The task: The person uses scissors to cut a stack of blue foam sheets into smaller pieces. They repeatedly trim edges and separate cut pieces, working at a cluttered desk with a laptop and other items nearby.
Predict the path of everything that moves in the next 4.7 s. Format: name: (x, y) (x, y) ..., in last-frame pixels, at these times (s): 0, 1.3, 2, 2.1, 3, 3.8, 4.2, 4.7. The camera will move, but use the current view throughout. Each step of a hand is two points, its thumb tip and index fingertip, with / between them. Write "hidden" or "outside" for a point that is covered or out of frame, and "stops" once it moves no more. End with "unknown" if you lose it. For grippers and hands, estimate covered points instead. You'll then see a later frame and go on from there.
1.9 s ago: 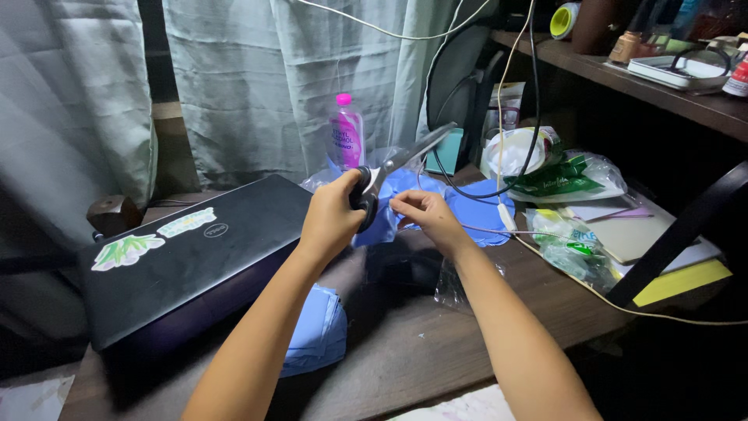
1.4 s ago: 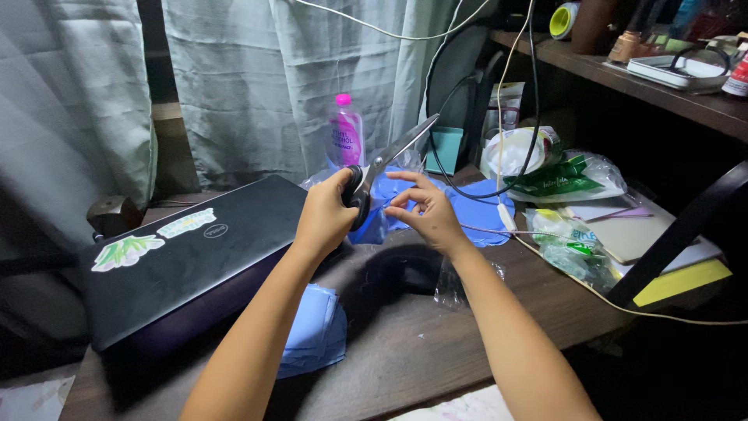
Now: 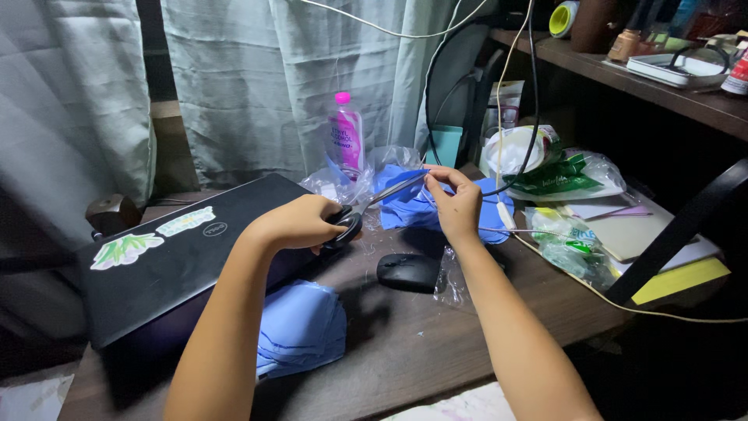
black-handled scissors: (363, 205) (375, 160) (370, 164) (362, 159) (380, 172) (380, 175) (372, 166) (379, 172)
small blue sheet piece: (399, 186) (380, 222) (375, 228) (372, 222) (371, 235) (367, 230) (359, 222) (369, 234)
left hand: (354, 231)/(352, 235) (364, 200)/(354, 175) (357, 201)/(353, 177) (348, 200)/(347, 176) (366, 207)/(363, 180) (364, 207)/(365, 181) (364, 196)/(361, 184) (368, 204)/(364, 182)
right hand: (428, 178)/(427, 175) (392, 206)/(393, 202) (384, 214)/(387, 207) (388, 210)/(391, 205) (384, 211)/(385, 210) stops

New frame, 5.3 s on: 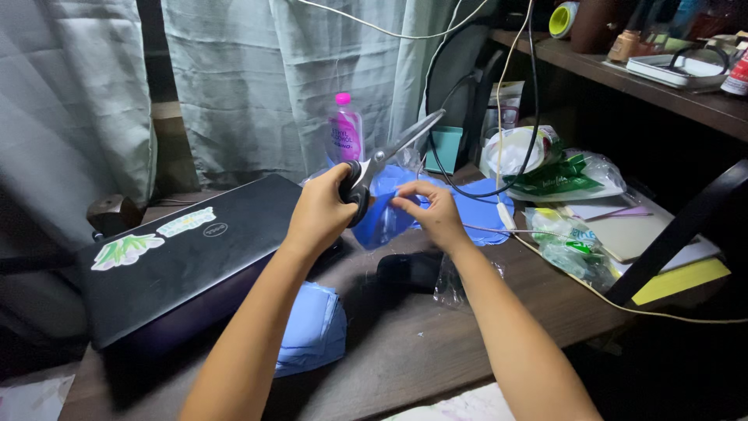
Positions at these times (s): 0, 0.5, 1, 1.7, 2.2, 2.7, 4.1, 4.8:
black-handled scissors: (374, 165) (360, 200) (356, 204) (355, 204) (354, 204) (376, 163) (382, 177) (385, 177)
small blue sheet piece: (380, 220) (400, 193) (397, 191) (394, 189) (391, 189) (385, 223) (372, 233) (368, 235)
left hand: (360, 200)/(351, 176) (345, 236)/(331, 219) (349, 238)/(329, 239) (345, 236)/(330, 241) (345, 239)/(328, 241) (376, 203)/(354, 181) (366, 208)/(365, 183) (367, 208)/(367, 186)
right hand: (396, 205)/(398, 200) (423, 182)/(425, 179) (422, 182)/(424, 179) (420, 183)/(423, 180) (418, 185)/(421, 180) (393, 204)/(397, 202) (389, 208)/(386, 207) (395, 197)/(385, 206)

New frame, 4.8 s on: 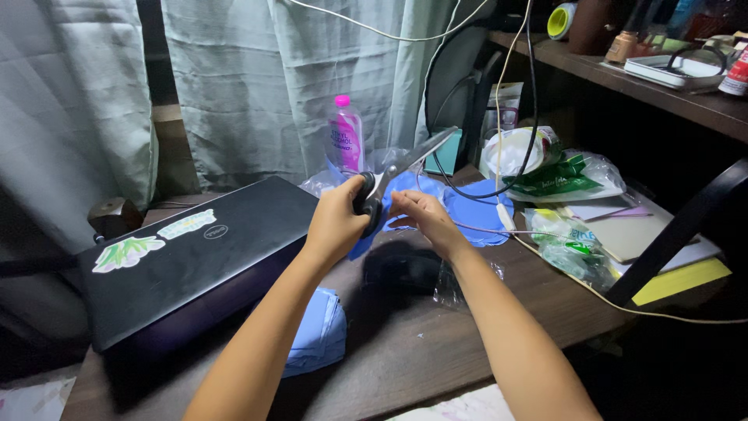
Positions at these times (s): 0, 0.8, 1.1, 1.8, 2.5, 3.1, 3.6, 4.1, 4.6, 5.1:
black-handled scissors: (385, 179) (367, 170) (363, 206) (357, 206) (354, 207) (367, 169) (378, 170) stops
small blue sheet piece: (368, 236) (393, 215) (402, 201) (402, 195) (399, 197) (393, 215) (377, 234) (366, 240) stops
left hand: (367, 210)/(367, 187) (376, 216)/(351, 200) (352, 248)/(336, 232) (348, 246)/(325, 242) (346, 245)/(325, 244) (365, 212)/(347, 195) (364, 207)/(361, 176) (366, 207)/(363, 178) (357, 202)/(354, 175) (370, 212)/(356, 192)
right hand: (395, 198)/(385, 207) (403, 196)/(409, 193) (418, 185)/(421, 181) (423, 181)/(429, 180) (421, 183)/(427, 179) (407, 197)/(411, 193) (385, 214)/(392, 210) (391, 206)/(390, 214) (387, 217)/(392, 218) (387, 216)/(389, 214)

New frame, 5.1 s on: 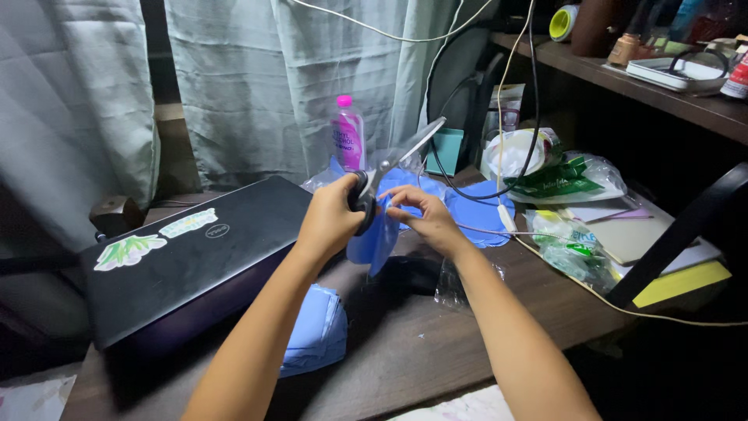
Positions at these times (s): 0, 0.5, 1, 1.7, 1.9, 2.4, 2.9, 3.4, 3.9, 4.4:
black-handled scissors: (379, 172) (374, 169) (389, 178) (382, 174) (383, 171) (360, 200) (360, 203) (359, 206) (357, 205) (364, 157)
small blue sheet piece: (374, 240) (372, 238) (370, 240) (376, 235) (389, 218) (398, 192) (402, 192) (404, 195) (401, 195) (393, 218)
left hand: (373, 211)/(359, 191) (358, 204)/(358, 182) (370, 211)/(368, 186) (368, 206)/(364, 182) (371, 217)/(359, 190) (351, 238)/(325, 238) (351, 236)/(334, 238) (351, 237)/(331, 243) (349, 237)/(332, 244) (365, 206)/(342, 195)
right hand: (389, 215)/(391, 213) (387, 217)/(390, 216) (396, 208)/(394, 217) (392, 210)/(388, 212) (402, 198)/(399, 199) (424, 182)/(423, 178) (424, 180)/(423, 176) (424, 181)/(424, 179) (423, 182)/(423, 180) (406, 199)/(406, 196)

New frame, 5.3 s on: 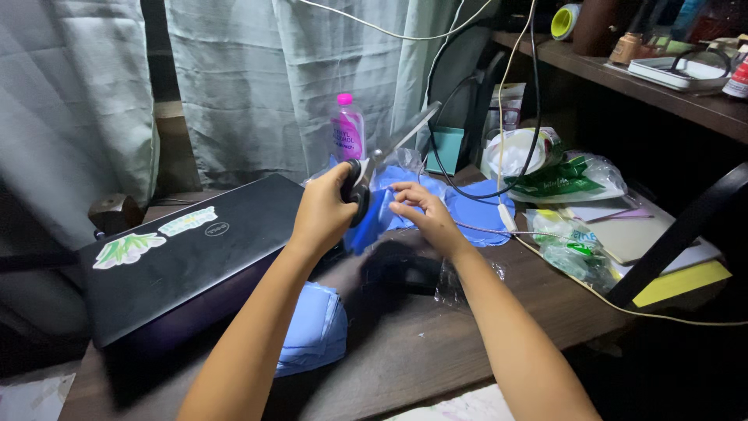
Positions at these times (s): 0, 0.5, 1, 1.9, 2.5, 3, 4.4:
black-handled scissors: (373, 163) (384, 175) (374, 163) (369, 191) (368, 202) (366, 202) (373, 162)
small blue sheet piece: (370, 223) (376, 234) (374, 231) (399, 191) (403, 188) (403, 187) (373, 223)
left hand: (355, 200)/(355, 173) (366, 208)/(363, 186) (372, 198)/(363, 186) (356, 224)/(335, 223) (359, 231)/(354, 235) (358, 231)/(356, 232) (358, 200)/(359, 178)
right hand: (394, 207)/(392, 207) (392, 208)/(393, 211) (390, 210)/(389, 210) (426, 180)/(427, 176) (432, 177)/(433, 174) (429, 179)/(431, 176) (389, 210)/(392, 211)

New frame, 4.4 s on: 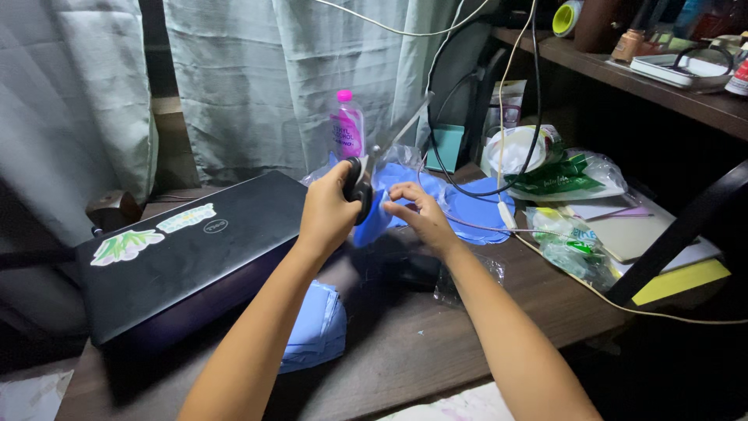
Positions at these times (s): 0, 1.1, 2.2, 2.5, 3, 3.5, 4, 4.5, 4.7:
black-handled scissors: (372, 159) (373, 162) (380, 170) (358, 198) (354, 201) (354, 201) (364, 158) (379, 162) (369, 156)
small blue sheet piece: (372, 221) (369, 226) (398, 199) (401, 192) (399, 191) (396, 190) (387, 208) (372, 225) (372, 220)
left hand: (357, 198)/(358, 176) (366, 199)/(362, 182) (363, 216)/(352, 196) (342, 234)/(332, 229) (340, 230)/(337, 231) (344, 231)/(333, 236) (365, 203)/(339, 187) (363, 196)/(360, 167) (353, 194)/(356, 172)
right hand: (388, 207)/(391, 209) (388, 206)/(383, 207) (412, 189)/(414, 187) (422, 183)/(425, 180) (420, 182)/(421, 180) (419, 183)/(420, 180) (401, 198)/(403, 195) (386, 208)/(388, 207) (388, 208)/(389, 205)

